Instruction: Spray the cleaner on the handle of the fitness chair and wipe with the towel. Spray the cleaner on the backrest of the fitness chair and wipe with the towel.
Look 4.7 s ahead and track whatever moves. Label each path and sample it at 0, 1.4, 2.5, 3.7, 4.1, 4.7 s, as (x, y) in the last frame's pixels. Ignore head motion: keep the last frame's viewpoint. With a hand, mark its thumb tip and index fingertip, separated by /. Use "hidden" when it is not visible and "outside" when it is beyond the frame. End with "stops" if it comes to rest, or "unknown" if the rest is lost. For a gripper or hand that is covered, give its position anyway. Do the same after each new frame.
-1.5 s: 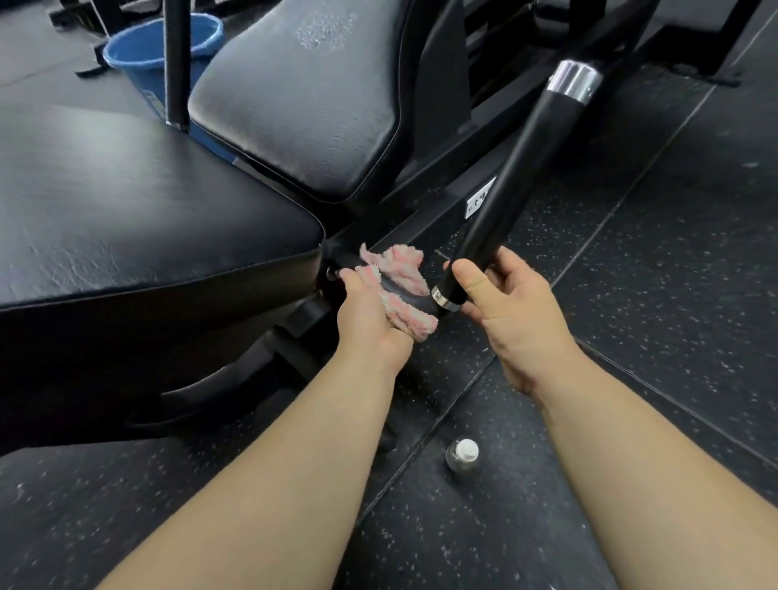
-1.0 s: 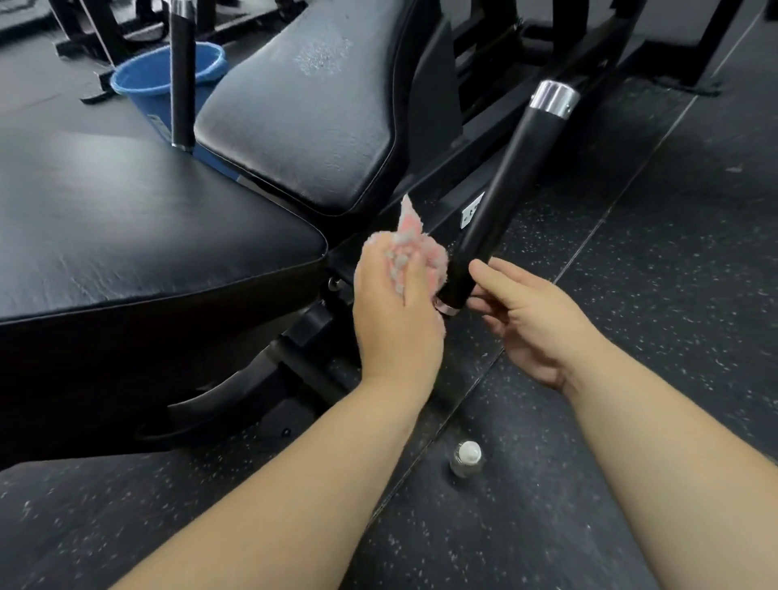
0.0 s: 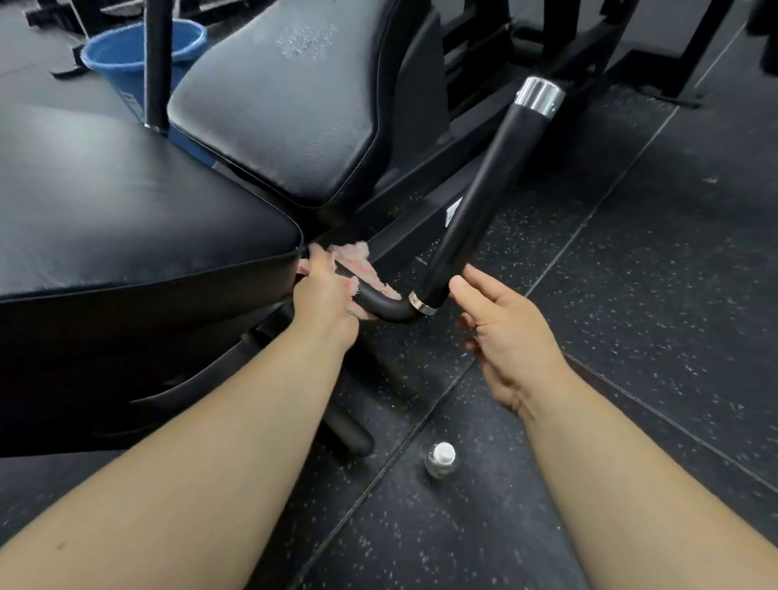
pink and white towel: (357, 271) (417, 351) hidden outside outside (98, 36)
small clear spray bottle: (441, 460) (542, 340) hidden outside outside (212, 1)
left hand: (325, 242)/(348, 255) (403, 315)/(431, 301) unknown
right hand: (449, 278)/(449, 264) (510, 355)/(524, 355) unknown

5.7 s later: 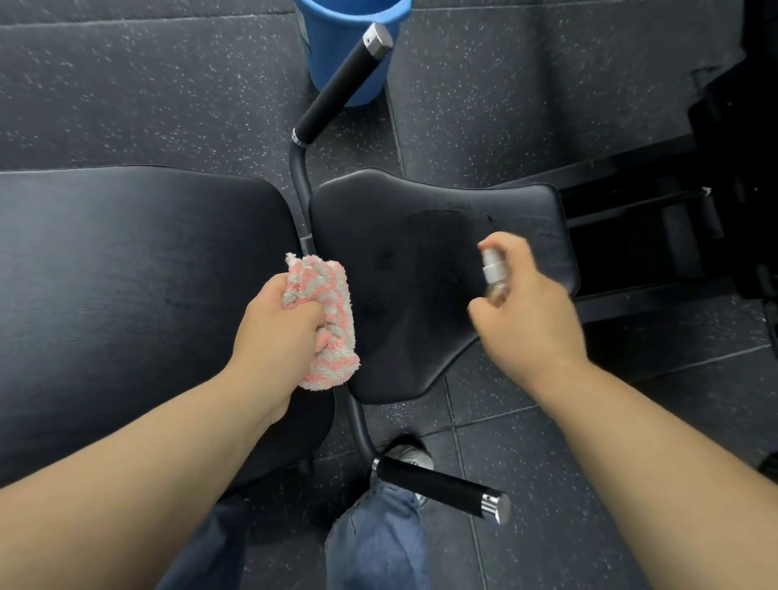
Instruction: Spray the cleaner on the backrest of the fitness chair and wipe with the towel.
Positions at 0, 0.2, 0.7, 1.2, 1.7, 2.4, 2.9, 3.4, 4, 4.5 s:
pink and white towel: (326, 319) (335, 323) (317, 332) (310, 353) (455, 426) (545, 385) (545, 416) (572, 292) (424, 237) (408, 266)
small clear spray bottle: (496, 281) (418, 326) (390, 237) (405, 362) (530, 395) (490, 402) (473, 413) stops
left hand: (315, 313)/(330, 281) (323, 317)/(338, 286) (303, 325)/(318, 299) (296, 344)/(312, 317) (447, 422)/(466, 417) (527, 382)/(561, 371) (526, 414)/(561, 407) (501, 315)/(517, 266) (373, 236)/(365, 186) (367, 233)/(363, 181)
right hand: (483, 296)/(475, 237) (420, 341)/(392, 282) (391, 255)/(370, 188) (400, 376)/(376, 326) (496, 402)/(510, 395) (494, 410)/(493, 394) (501, 437)/(520, 400) (594, 290)/(597, 274) (436, 251)/(417, 236) (424, 277)/(405, 261)

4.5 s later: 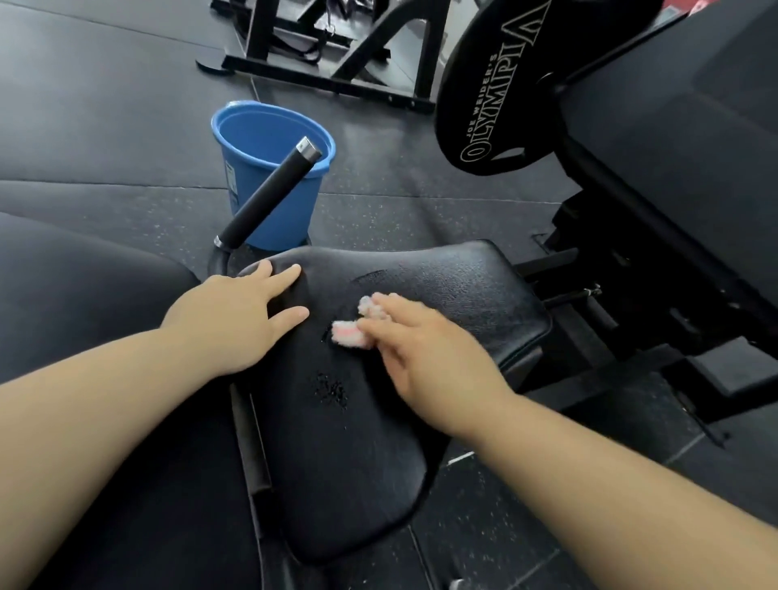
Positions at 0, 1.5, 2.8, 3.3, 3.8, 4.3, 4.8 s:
pink and white towel: (361, 326) (459, 262) (361, 312) (296, 398) (245, 354) (238, 268) (296, 242)
left hand: (307, 301)/(299, 252) (256, 300)/(276, 258) (241, 336)/(284, 286) (242, 341)/(271, 281) (203, 310)/(234, 294) (195, 283)/(217, 249) (208, 289)/(209, 240)
right hand: (383, 336)/(357, 323) (476, 297)/(448, 262) (398, 330)/(352, 312) (346, 406)/(288, 409) (272, 358)/(231, 355) (254, 279)/(223, 264) (295, 269)/(290, 251)

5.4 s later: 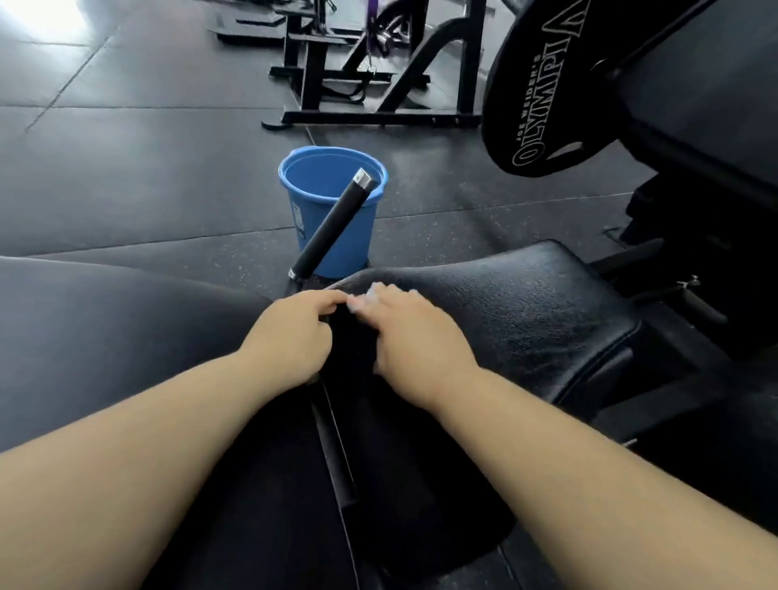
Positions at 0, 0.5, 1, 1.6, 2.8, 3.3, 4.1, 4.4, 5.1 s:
pink and white towel: (363, 299) (456, 370) (406, 518) (438, 452) (594, 307) (688, 470) (696, 389) (532, 317) (519, 316)
small clear spray bottle: outside outside outside outside outside outside (672, 573) (726, 519) (606, 469)
left hand: (314, 320)/(347, 286) (409, 315)/(455, 284) (389, 327)/(441, 303) (360, 357)/(430, 325) (610, 322)/(591, 295) (663, 459)/(691, 452) (694, 383)/(726, 359) (546, 322)/(547, 293) (528, 322)/(534, 293)
right hand: (376, 334)/(350, 287) (482, 439)/(446, 374) (449, 548)/(378, 505) (488, 457)/(428, 444) (683, 301)/(619, 287) (656, 392)/(628, 372) (660, 544)/(658, 531) (686, 491)/(742, 415) (571, 480)/(609, 408)

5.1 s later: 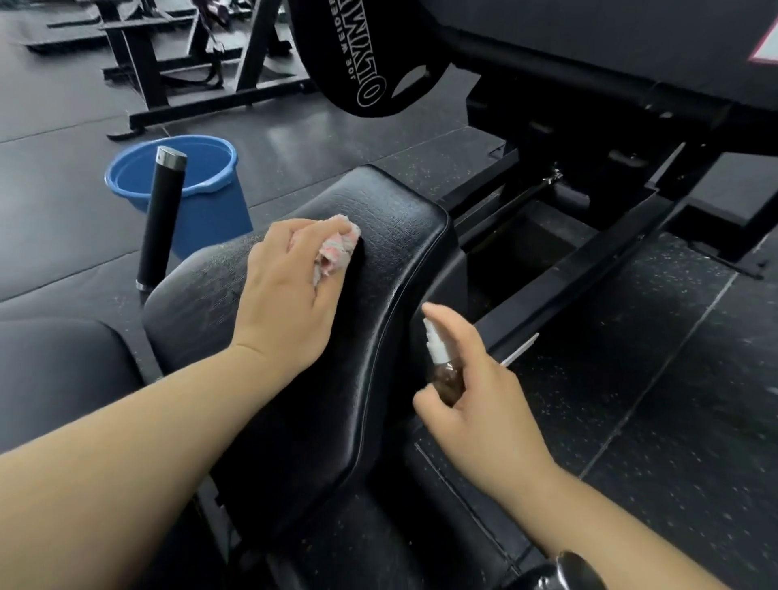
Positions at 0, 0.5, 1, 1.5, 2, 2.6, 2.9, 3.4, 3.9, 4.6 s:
pink and white towel: (334, 249) (326, 275) (335, 227) (268, 228) (242, 275) (254, 277) (248, 273) (214, 319) (59, 305) (118, 264)
small clear spray bottle: (445, 367) (420, 508) (490, 176) (433, 136) (311, 147) (195, 207) (148, 247) (141, 247) (161, 368) (232, 309)
left hand: (340, 252)/(345, 222) (328, 290)/(336, 256) (332, 231)/(344, 212) (270, 228)/(282, 215) (248, 287)/(243, 257) (263, 313)/(245, 274) (239, 285)/(232, 255) (211, 324)/(211, 316) (66, 310)/(55, 332) (127, 264)/(139, 281)
right hand: (422, 390)/(417, 309) (418, 524)/(384, 446) (475, 209)/(450, 124) (437, 164)/(391, 127) (326, 149)/(277, 150) (209, 206)/(160, 211) (165, 246)/(110, 254) (160, 253)/(76, 242) (171, 362)/(98, 368) (191, 340)/(199, 307)

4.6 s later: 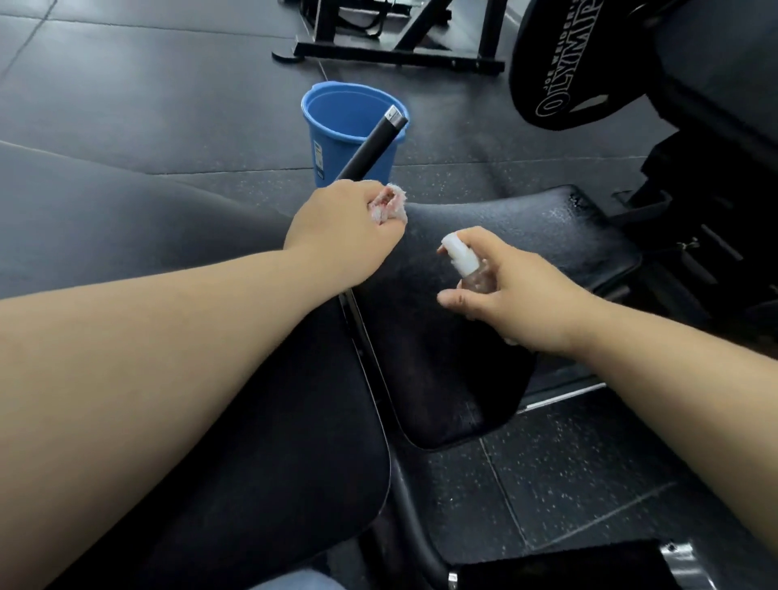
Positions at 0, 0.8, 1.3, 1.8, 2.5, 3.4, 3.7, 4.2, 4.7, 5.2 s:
pink and white towel: (388, 204) (342, 206) (345, 219) (372, 232) (663, 469) (667, 443) (692, 384) (554, 218) (588, 191) (599, 204)
small clear spray bottle: (474, 271) (400, 308) (451, 372) (484, 369) (613, 503) (564, 516) (564, 516) (564, 516) hidden hidden
left hand: (399, 207)/(390, 221) (353, 208)/(344, 222) (352, 219)/(342, 233) (382, 236)/(370, 249) (668, 471)/(683, 460) (644, 453)/(711, 409) (664, 391)/(717, 276) (491, 238)/(473, 199) (566, 221)/(545, 182) (577, 222)/(551, 182)
right hand: (434, 282)/(441, 259) (361, 314)/(410, 351) (357, 313)/(402, 350) (378, 310)/(433, 350) (605, 489)/(619, 518) (657, 479)/(657, 475) (705, 326)/(654, 316) (568, 210)/(541, 201) (572, 186)/(558, 185) (577, 189)/(566, 188)

